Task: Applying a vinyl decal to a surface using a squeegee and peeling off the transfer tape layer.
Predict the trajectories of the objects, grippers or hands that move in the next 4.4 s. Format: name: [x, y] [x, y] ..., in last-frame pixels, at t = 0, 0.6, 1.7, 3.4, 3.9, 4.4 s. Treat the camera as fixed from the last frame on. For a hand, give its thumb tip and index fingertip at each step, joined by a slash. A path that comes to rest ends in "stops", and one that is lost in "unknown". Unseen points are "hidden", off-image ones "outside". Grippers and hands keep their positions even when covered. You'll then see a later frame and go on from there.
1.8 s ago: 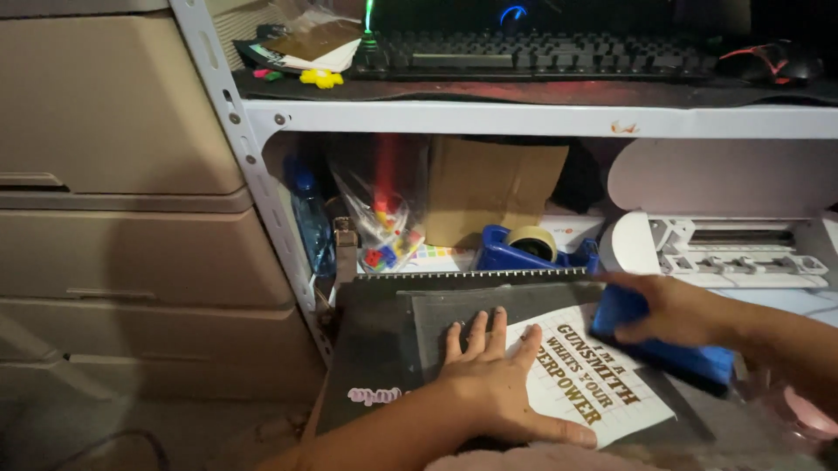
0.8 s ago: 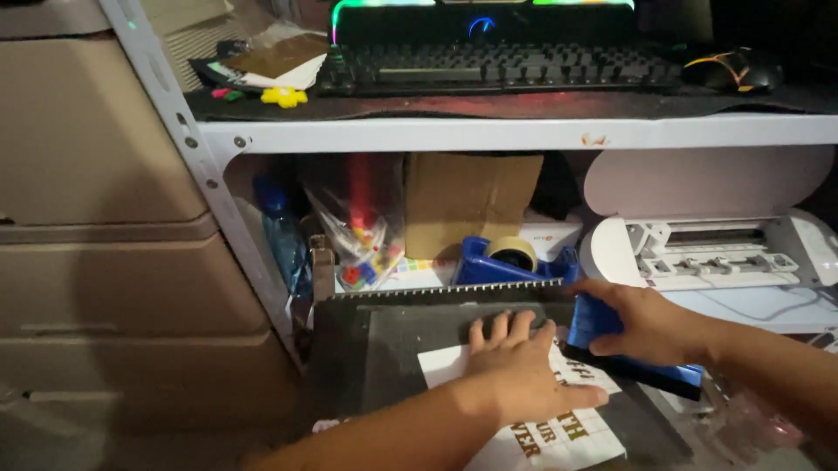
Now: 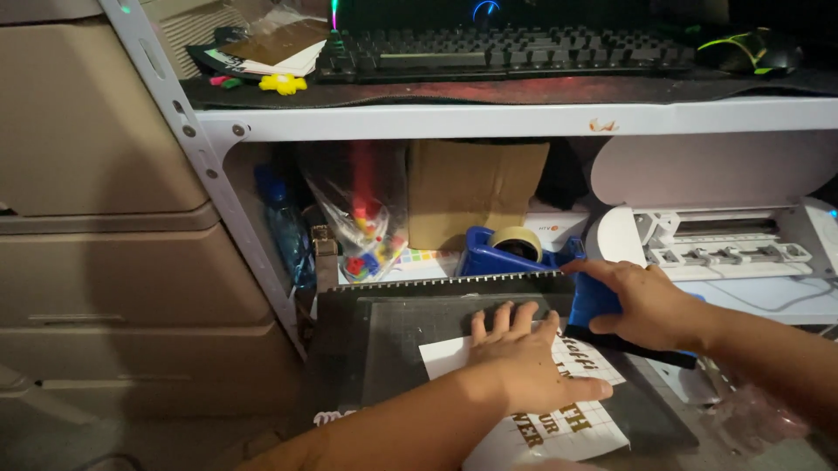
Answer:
clear cutting mat with gold-lettered vinyl decal: [511, 406] [511, 406] [511, 406] [482, 374] [616, 143] [592, 155]
blue squeegee with black felt edge: [626, 322] [618, 316] [619, 317] hidden [812, 427] hidden
left hand: [614, 387]/[554, 313] [614, 385]/[553, 312] [615, 390]/[554, 318] [469, 293]/[466, 284] [493, 61]/[486, 56] [484, 69]/[476, 69]

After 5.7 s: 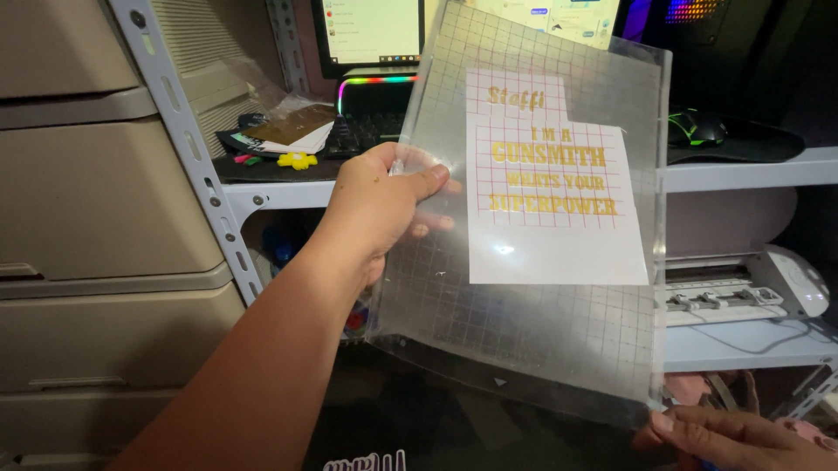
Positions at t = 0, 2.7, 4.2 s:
clear cutting mat with gold-lettered vinyl decal: [534, 220] [590, 325] [562, 386]
blue squeegee with black felt edge: hidden [761, 354] [630, 399]
left hand: [442, 170]/[437, 173] [504, 303]/[501, 294] [554, 434]/[533, 377]
right hand: [653, 413]/[631, 442] [768, 327]/[756, 288] [608, 454]/[551, 401]

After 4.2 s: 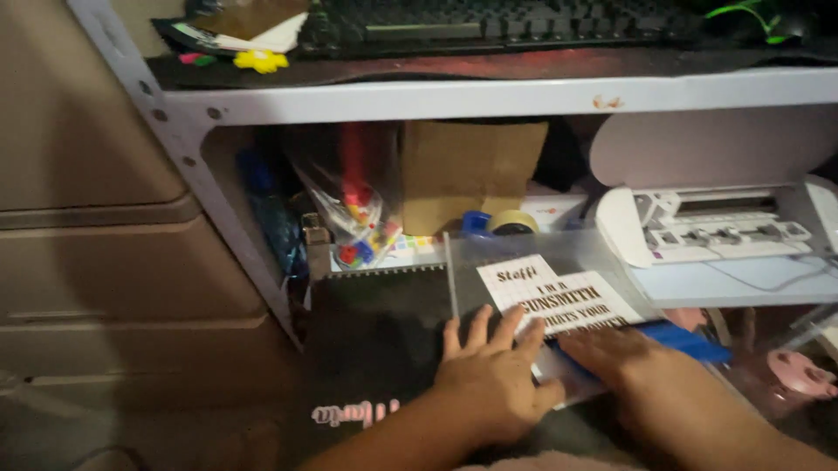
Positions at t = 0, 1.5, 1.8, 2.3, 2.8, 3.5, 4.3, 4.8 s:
blue squeegee with black felt edge: [644, 345] [624, 343] [624, 340] [621, 338] [615, 334] stops
left hand: [562, 385]/[539, 320] [590, 402]/[521, 318] [595, 398]/[519, 315] [586, 400]/[524, 322] [572, 389]/[527, 315] [566, 388]/[523, 309] stops
right hand: [613, 398]/[557, 344] [575, 394]/[537, 347] [576, 391]/[550, 371] [557, 393]/[532, 345] [568, 370]/[551, 347] [550, 370]/[546, 339] [555, 366]/[537, 332] [556, 371]/[542, 338]

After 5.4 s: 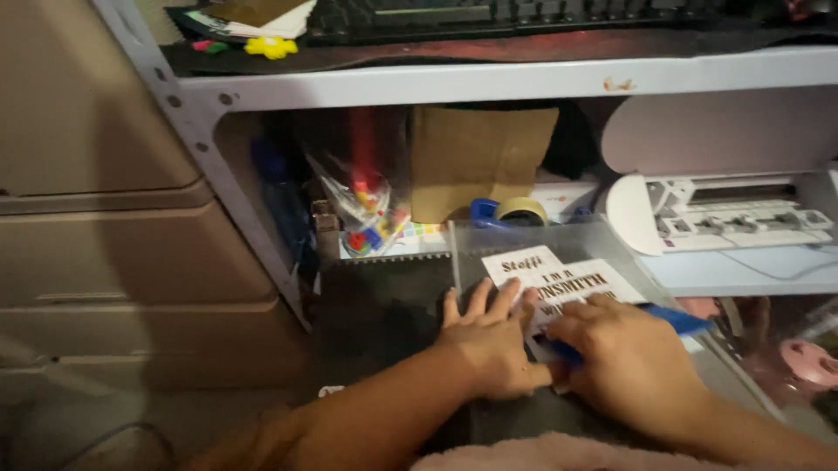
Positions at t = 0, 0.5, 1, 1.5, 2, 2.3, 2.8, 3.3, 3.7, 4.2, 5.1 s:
blue squeegee with black felt edge: [631, 328] [638, 325] [634, 331] [633, 331] [626, 325] [622, 330] [620, 320] [619, 321] [617, 318] [617, 318] [641, 349]
left hand: [569, 374]/[532, 291] [577, 381]/[533, 288] [572, 387]/[531, 291] [573, 392]/[529, 293] [570, 394]/[532, 296] [564, 396]/[529, 296] [573, 394]/[535, 293] [575, 389]/[530, 291] [574, 391]/[533, 293] [574, 391]/[530, 289] [568, 395]/[534, 294]
right hand: [564, 391]/[553, 342] [576, 362]/[567, 338] [571, 385]/[562, 344] [571, 387]/[556, 340] [571, 371]/[548, 331] [554, 385]/[542, 335] [556, 351]/[539, 327] [561, 349]/[557, 334] [563, 341]/[554, 330] [559, 337]/[543, 325] [579, 393]/[556, 361]

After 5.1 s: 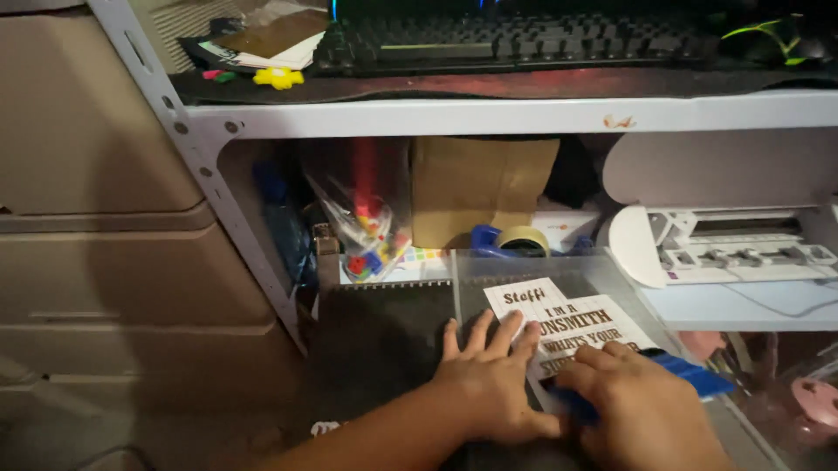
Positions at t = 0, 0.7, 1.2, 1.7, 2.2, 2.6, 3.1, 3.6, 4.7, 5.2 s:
blue squeegee with black felt edge: [647, 382] [632, 359] [639, 371] [636, 366] [628, 352] [640, 369] [631, 356] [626, 348] [627, 351] [639, 371]
right hand: [583, 428]/[560, 393] [575, 409]/[558, 366] [569, 418]/[557, 383] [569, 411]/[550, 367] [565, 379]/[554, 357] [570, 426]/[574, 389] [576, 394]/[564, 365] [563, 369]/[538, 344] [565, 374]/[548, 353] [578, 422]/[563, 377]

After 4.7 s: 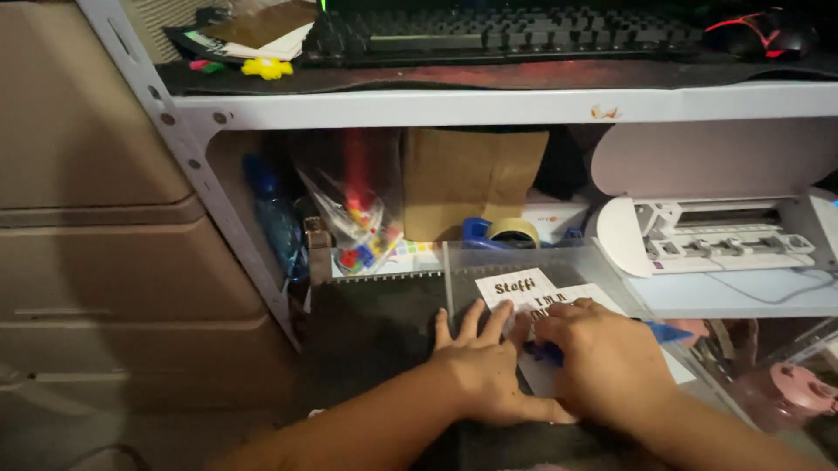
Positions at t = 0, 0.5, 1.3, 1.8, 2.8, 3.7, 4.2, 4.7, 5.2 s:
blue squeegee with black felt edge: [614, 339] [626, 359] [636, 367] [632, 350] [639, 356] [642, 357] [645, 351] [652, 360] [652, 355]
right hand: [555, 363]/[538, 343] [567, 409]/[553, 366] [555, 418]/[560, 379] [572, 386]/[568, 364] [562, 410]/[562, 380] [568, 412]/[566, 377] [570, 405]/[572, 370] [586, 407]/[575, 377] [591, 392]/[577, 366]

